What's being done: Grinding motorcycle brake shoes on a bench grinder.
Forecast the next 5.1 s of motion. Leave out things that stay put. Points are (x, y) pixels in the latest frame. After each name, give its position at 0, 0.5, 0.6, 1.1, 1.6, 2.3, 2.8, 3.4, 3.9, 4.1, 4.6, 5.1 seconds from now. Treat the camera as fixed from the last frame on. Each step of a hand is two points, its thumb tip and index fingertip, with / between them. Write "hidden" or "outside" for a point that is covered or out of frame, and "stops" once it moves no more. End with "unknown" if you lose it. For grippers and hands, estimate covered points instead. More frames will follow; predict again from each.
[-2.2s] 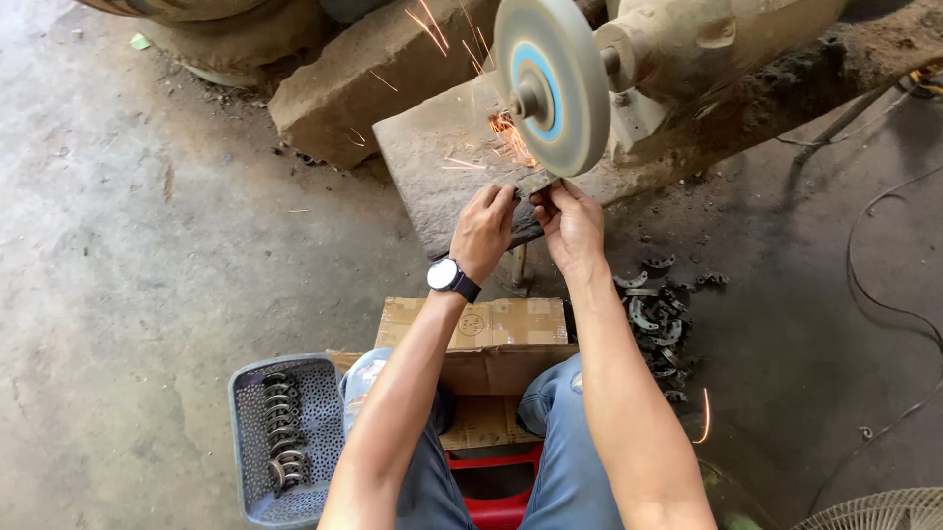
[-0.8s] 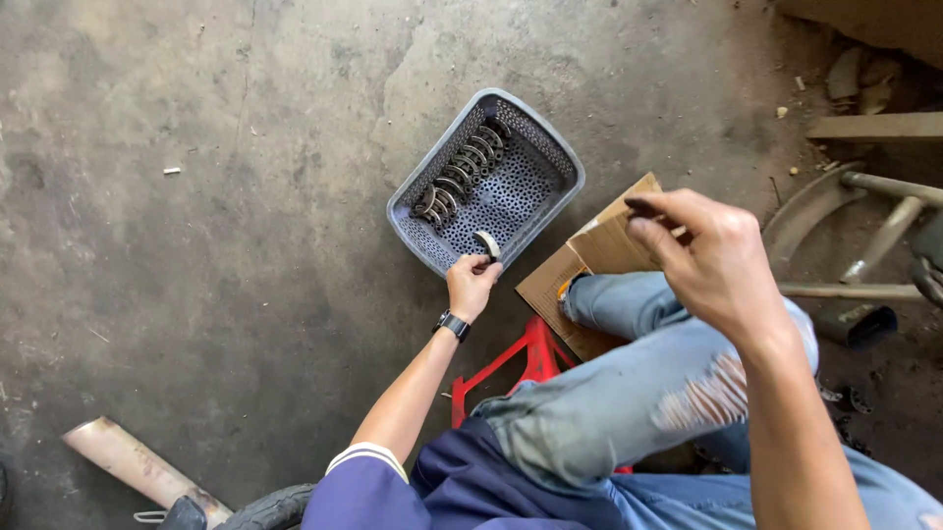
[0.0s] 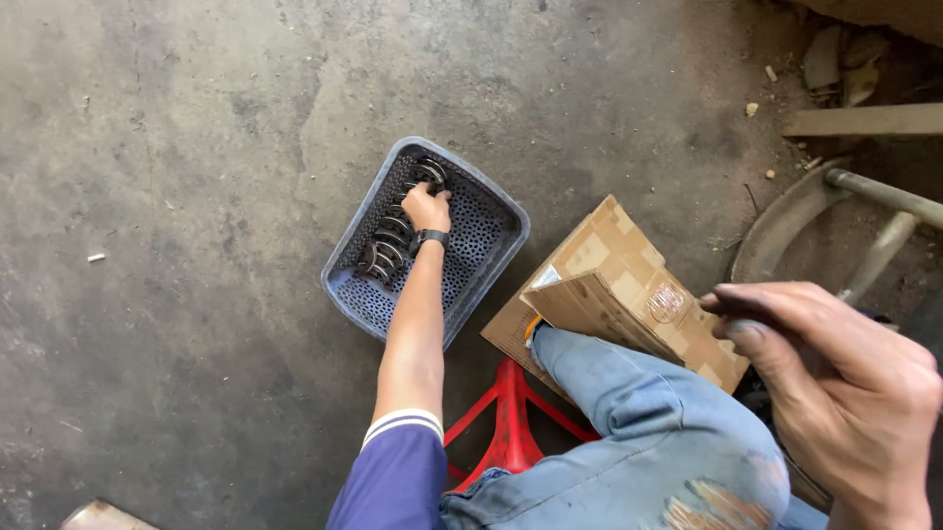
curved metal brake shoe: hidden hidden hidden hidden (724, 407) (880, 447) outside outside outside outside outside outside
left hand: (445, 192)/(436, 187) (721, 286)/(730, 266) (934, 481)/outside outside outside outside outside outside outside outside outside outside
right hand: (735, 316)/(734, 282) outside outside (907, 522)/(896, 518) (726, 397)/(723, 403) (916, 470)/(888, 461) outside outside outside outside outside outside

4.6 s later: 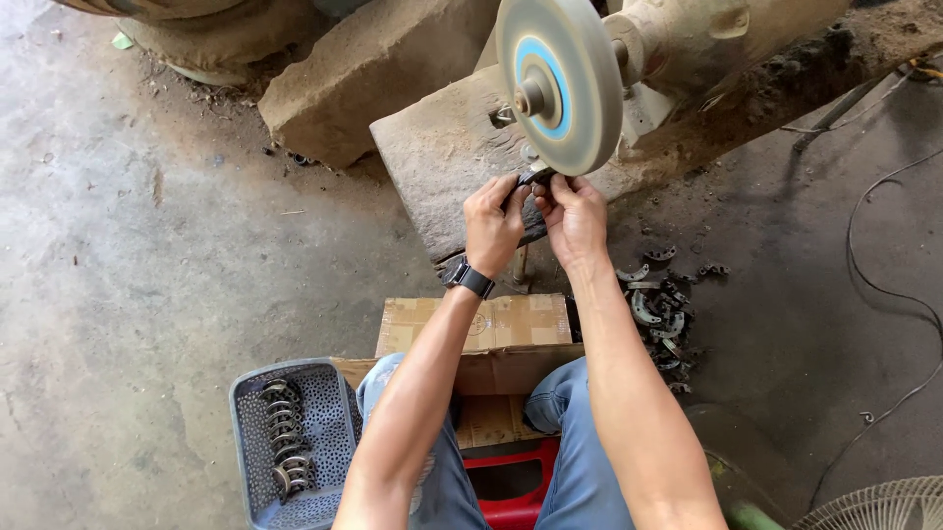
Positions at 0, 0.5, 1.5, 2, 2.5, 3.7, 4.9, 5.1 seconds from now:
curved metal brake shoe: (536, 174) (533, 180) (546, 180) (533, 184) (531, 186) (514, 183) stops
left hand: (524, 190)/(522, 177) (524, 197)/(519, 188) (536, 202)/(531, 193) (528, 208)/(522, 204) (525, 211)/(520, 206) (505, 210)/(504, 206) (486, 212)/(486, 206) (498, 212)/(492, 212)
right hand: (558, 173)/(551, 167) (556, 172)/(550, 168) (566, 173)/(563, 168) (556, 176)/(551, 170) (552, 178)/(546, 174) (535, 182)/(527, 174) (521, 186)/(514, 181) (527, 182)/(520, 175)

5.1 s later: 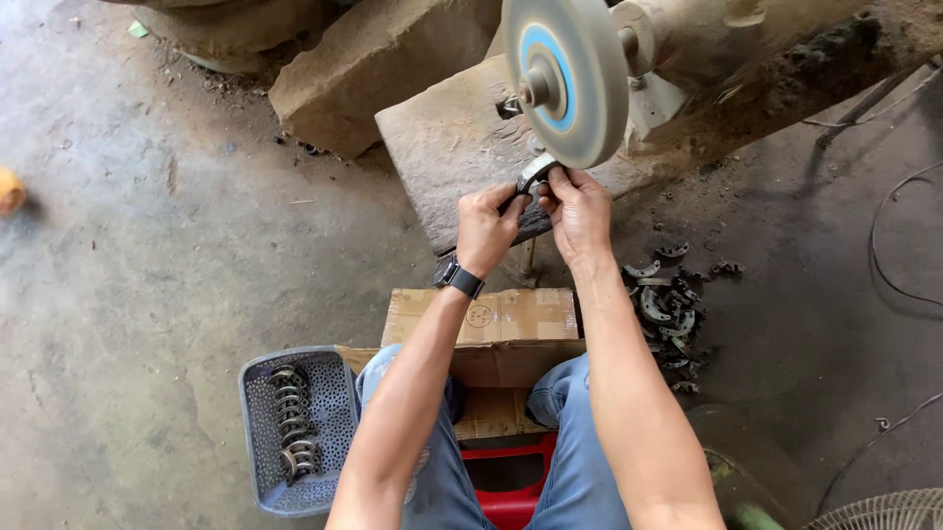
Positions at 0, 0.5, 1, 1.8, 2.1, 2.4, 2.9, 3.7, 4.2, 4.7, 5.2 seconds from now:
curved metal brake shoe: (536, 168) (537, 165) (542, 165) (530, 165) (531, 162) (547, 161) (558, 165) (589, 169) (577, 168) (585, 170) (593, 166)
left hand: (525, 198)/(518, 197) (525, 195)/(525, 186) (530, 189)/(523, 185) (512, 193)/(509, 186) (518, 185)/(514, 172) (530, 180)/(526, 170) (533, 185)/(531, 171) (579, 172)/(576, 164) (563, 182)/(559, 171) (577, 180)/(574, 169) (573, 185)/(570, 172)
right hand: (556, 168)/(549, 160) (553, 165)/(546, 156) (563, 163)/(555, 157) (546, 168)/(537, 161) (554, 167)/(546, 158) (567, 166)/(557, 159) (571, 171)/(563, 163) (618, 157)/(612, 147) (602, 162)/(593, 156) (615, 160)/(606, 152) (612, 166)/(605, 159)

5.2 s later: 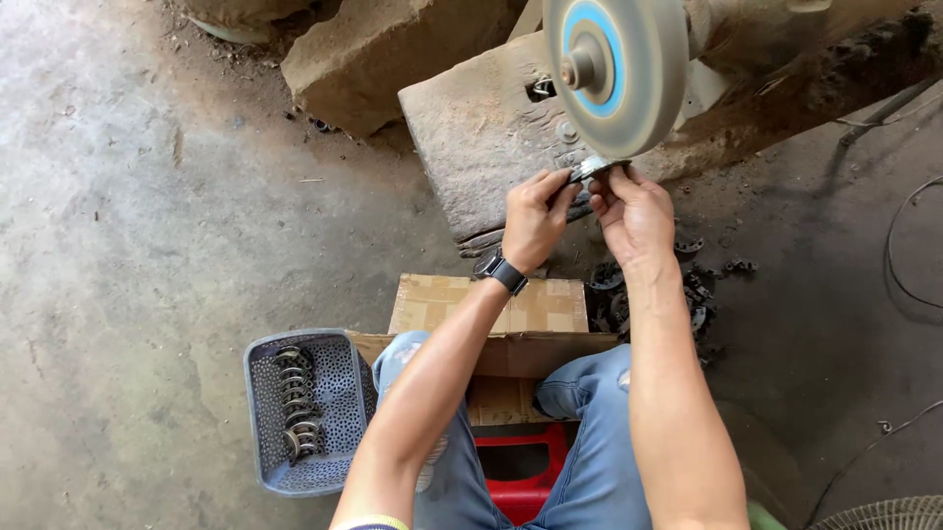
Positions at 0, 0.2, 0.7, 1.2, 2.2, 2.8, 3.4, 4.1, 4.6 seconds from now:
curved metal brake shoe: (595, 166) (599, 169) (598, 169) (588, 170) (579, 166) (577, 167) (565, 165) (545, 158) (565, 170)
left hand: (575, 186)/(572, 172) (590, 180)/(586, 170) (593, 175)/(596, 167) (579, 190)/(577, 175) (563, 184)/(560, 169) (564, 184)/(558, 173) (553, 184)/(552, 170) (523, 182)/(521, 170) (554, 187)/(551, 172)
right hand: (614, 167)/(607, 159) (629, 159)/(621, 152) (635, 151)/(625, 146) (616, 164)/(609, 159) (606, 163)/(600, 152) (610, 161)/(604, 149) (594, 166)/(587, 156) (568, 162)/(559, 154) (591, 176)/(581, 166)

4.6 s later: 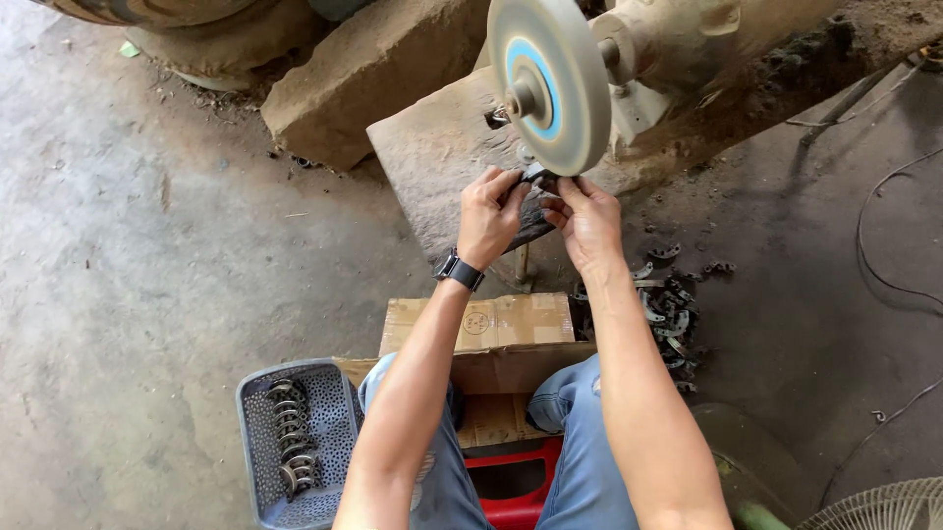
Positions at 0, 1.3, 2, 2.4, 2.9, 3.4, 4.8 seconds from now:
curved metal brake shoe: (538, 174) (525, 163) (513, 166) (513, 162) (514, 163) (509, 167) (512, 160)
left hand: (527, 189)/(524, 176) (510, 193)/(506, 182) (493, 191)/(490, 180) (497, 188)/(491, 178) (498, 184)/(495, 174) (487, 192)/(484, 181) (495, 183)/(490, 169)
right hand: (565, 177)/(555, 169) (543, 167)/(536, 160) (530, 173)/(522, 164) (532, 167)/(524, 159) (537, 167)/(527, 160) (526, 173)/(519, 163) (538, 166)/(526, 161)

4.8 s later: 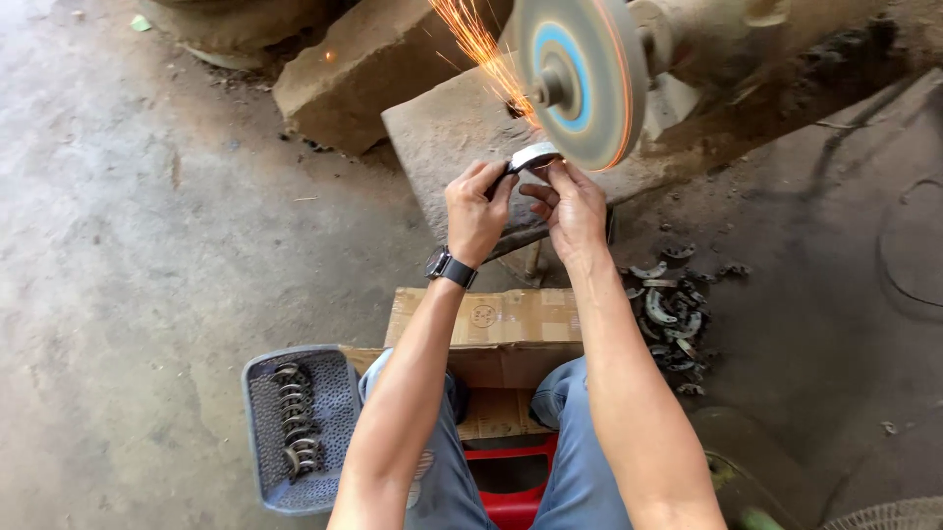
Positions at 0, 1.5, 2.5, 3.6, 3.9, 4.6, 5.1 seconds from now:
curved metal brake shoe: (532, 155) (525, 160) (574, 173) (533, 159) (520, 156) (539, 160) (527, 159)
left hand: (513, 177)/(509, 164) (499, 181)/(498, 168) (564, 188)/(555, 181) (519, 182)/(514, 171) (502, 184)/(499, 172) (518, 186)/(516, 174) (502, 183)/(500, 171)
right hand: (558, 162)/(545, 156) (545, 166)/(535, 159) (598, 155)/(595, 145) (556, 164)/(545, 158) (543, 166)/(532, 157) (560, 164)/(549, 158) (548, 167)/(535, 162)

